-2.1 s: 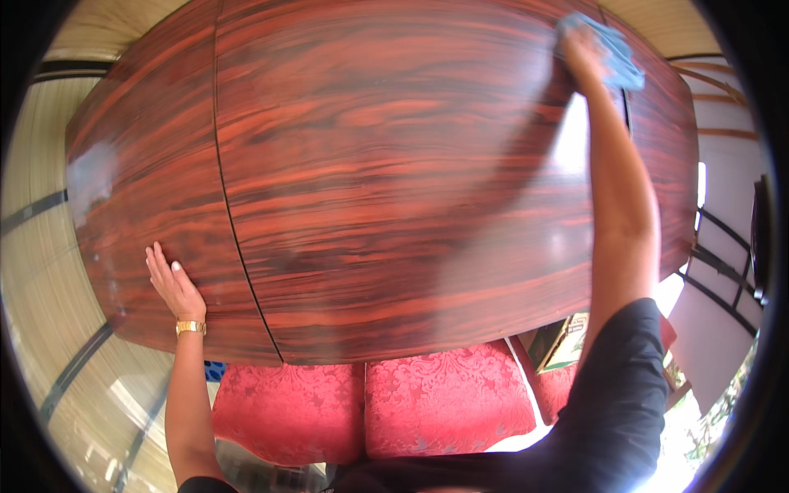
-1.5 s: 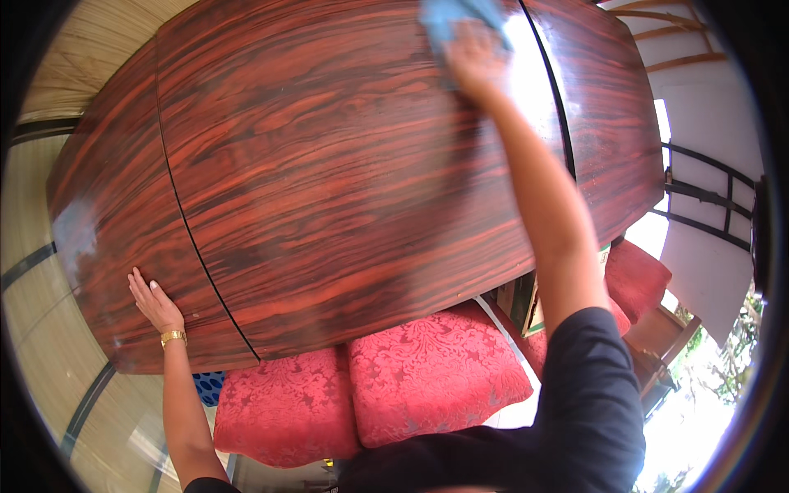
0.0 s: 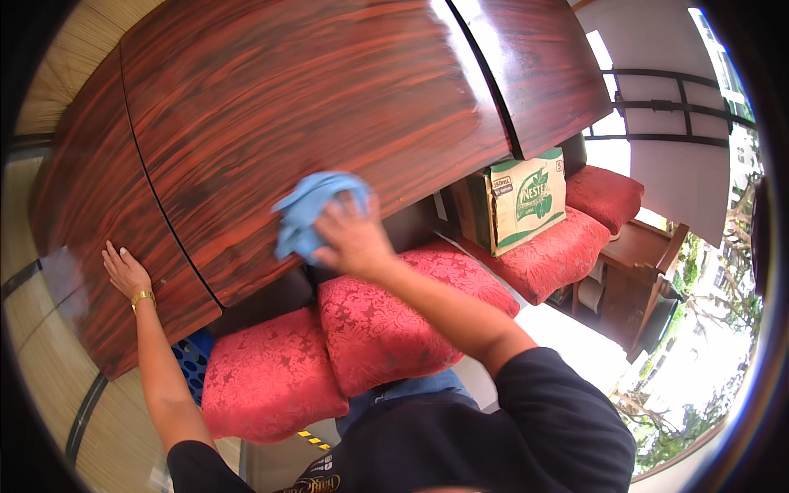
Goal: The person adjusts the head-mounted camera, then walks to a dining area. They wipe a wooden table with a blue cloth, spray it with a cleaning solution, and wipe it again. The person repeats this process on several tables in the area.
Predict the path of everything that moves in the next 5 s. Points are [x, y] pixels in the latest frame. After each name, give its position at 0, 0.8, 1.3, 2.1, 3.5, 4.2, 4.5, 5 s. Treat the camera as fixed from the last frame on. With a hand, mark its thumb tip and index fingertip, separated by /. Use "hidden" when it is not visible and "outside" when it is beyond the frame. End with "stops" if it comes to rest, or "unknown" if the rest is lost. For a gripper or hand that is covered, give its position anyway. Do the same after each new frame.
blue cloth: [316, 214] outside [335, 25] [519, 123] [548, 3] [583, 51] [502, 64] [594, 82]
left hand: [121, 249]/[106, 241] [309, 86]/[284, 62] [278, 100]/[263, 82] [322, 80]/[314, 64] [441, 87]/[422, 63] [428, 90]/[412, 64] stops
right hand: [320, 252]/[315, 209] outside [321, 37]/[323, 7] [498, 143]/[520, 115] outside [566, 37]/[573, 33] [509, 93]/[503, 64] [583, 75]/[592, 71]

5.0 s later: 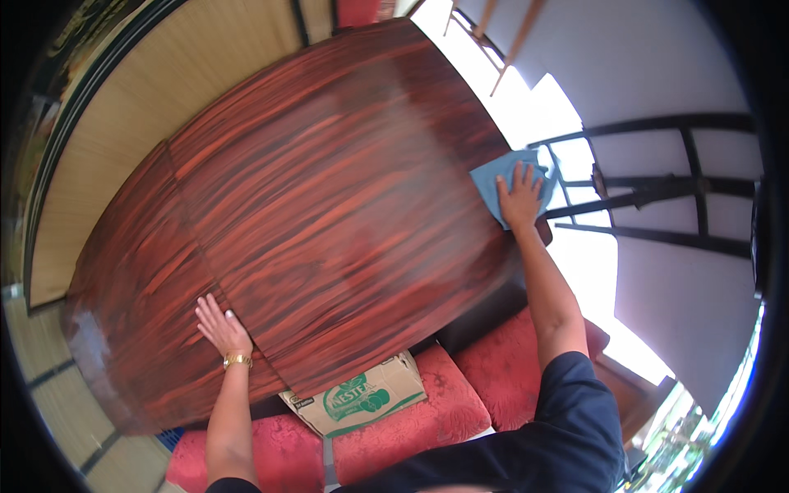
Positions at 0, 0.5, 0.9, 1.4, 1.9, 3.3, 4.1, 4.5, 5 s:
blue cloth: [514, 186] [234, 246] [462, 83] [307, 246] [290, 327] outside outside outside outside
left hand: [227, 313]/[207, 295] [230, 318]/[209, 298] [236, 309]/[215, 291] [233, 302]/[213, 287] outside/[330, 483] outside outside outside outside
right hand: [491, 183]/[514, 165] [244, 261]/[222, 240] [452, 79]/[459, 64] [316, 282]/[295, 232] [297, 333]/[294, 318] outside outside outside outside

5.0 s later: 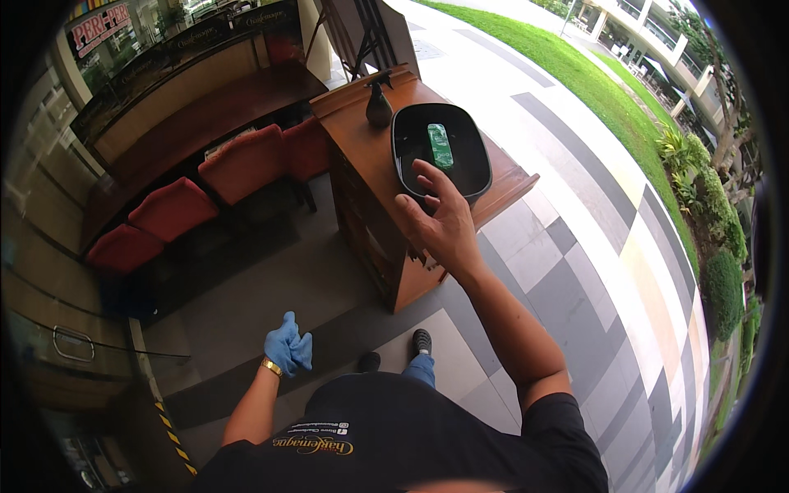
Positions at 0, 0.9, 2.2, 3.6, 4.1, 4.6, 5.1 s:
blue cloth: [290, 346] [388, 459] outside hidden hidden outside outside
black spray bottle: [378, 106] [306, 128] outside hidden hidden outside outside
left hand: [291, 317]/[289, 340] [364, 458]/[377, 456] outside unknown
right hand: [399, 198]/[418, 163] [307, 114]/[296, 118] unknown

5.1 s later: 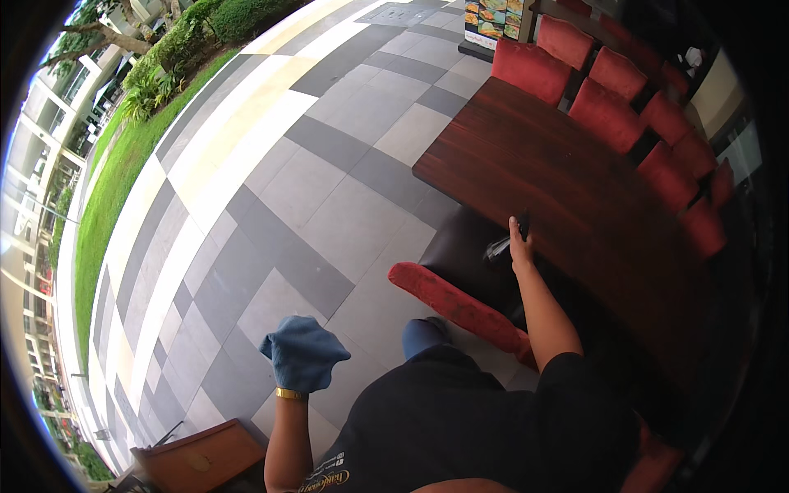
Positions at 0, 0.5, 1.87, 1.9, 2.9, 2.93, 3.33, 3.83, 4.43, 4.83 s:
blue cloth: [302, 354] [300, 227] [524, 107] [532, 111] [548, 261] [573, 232] [593, 191] [558, 250] [523, 228] [516, 169]
black spray bottle: [505, 243] [481, 259] [437, 339] [438, 337] [435, 333] [436, 333] [436, 332] [436, 332] [442, 329] [433, 344]
left hand: [337, 344]/[334, 346] [319, 227]/[321, 216] [533, 121]/[538, 111] [541, 124]/[547, 115] [546, 262]/[556, 273] [558, 255]/[567, 265] [593, 205]/[607, 202] [554, 253]/[571, 262] [502, 235]/[515, 240] [512, 174]/[531, 176]
right hand: [514, 218]/[521, 219] [490, 249]/[490, 254] [448, 354]/[454, 386] stops

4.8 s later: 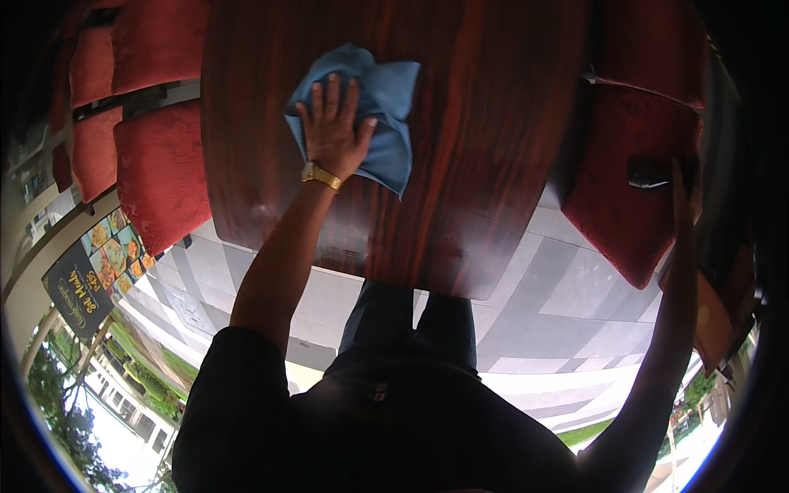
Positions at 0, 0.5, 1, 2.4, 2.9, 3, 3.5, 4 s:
blue cloth: [356, 115] [467, 209] [219, 213] [536, 111] [232, 255] [272, 255] [227, 344] [212, 312]
black spray bottle: [652, 173] [651, 160] [650, 155] [648, 169] [607, 157] [560, 222] [205, 307] [121, 278]
left hand: [373, 118]/[353, 82] [488, 243]/[493, 211] [222, 203]/[204, 214] [562, 149]/[576, 122] [241, 255]/[244, 252] [246, 259]/[259, 253] [220, 344]/[223, 329] [212, 320]/[217, 319]
right hand: [678, 163]/[695, 151] [673, 146]/[691, 136] [677, 146]/[694, 133] [669, 158]/[692, 152] [595, 147]/[604, 117] [571, 182]/[579, 148] [213, 286]/[210, 280] [134, 263]/[128, 257]

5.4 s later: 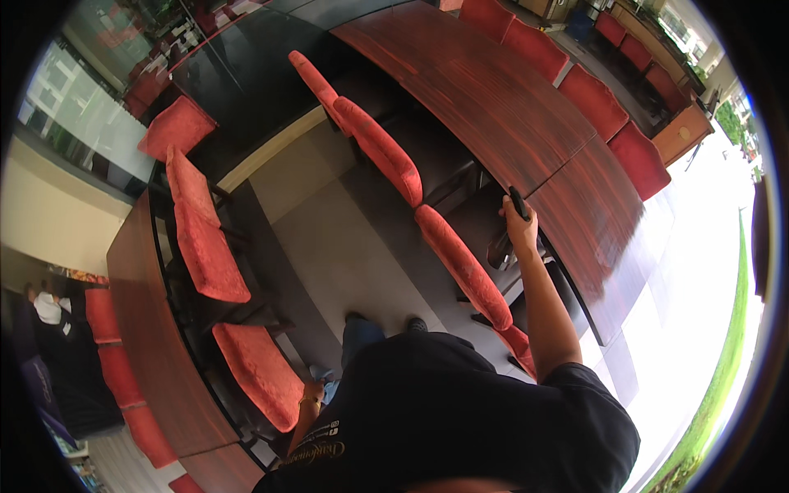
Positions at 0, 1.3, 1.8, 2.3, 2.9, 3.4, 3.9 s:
blue cloth: [323, 386] [371, 25] [392, 32] [357, 30] [441, 13] [489, 50] [382, 11]
black spray bottle: [505, 239] [419, 39] [447, 63] [446, 55] stops
left hand: [325, 377]/[319, 382] [377, 39]/[381, 31] [395, 35]/[400, 30] [365, 31]/[364, 27] [451, 15]/[453, 11] [496, 56]/[499, 49] [391, 12]/[384, 7]
right hand: [506, 199]/[506, 208] [437, 50]/[440, 53] [463, 80]/[482, 89] [417, 69]/[431, 63] [427, 72]/[446, 72] stops

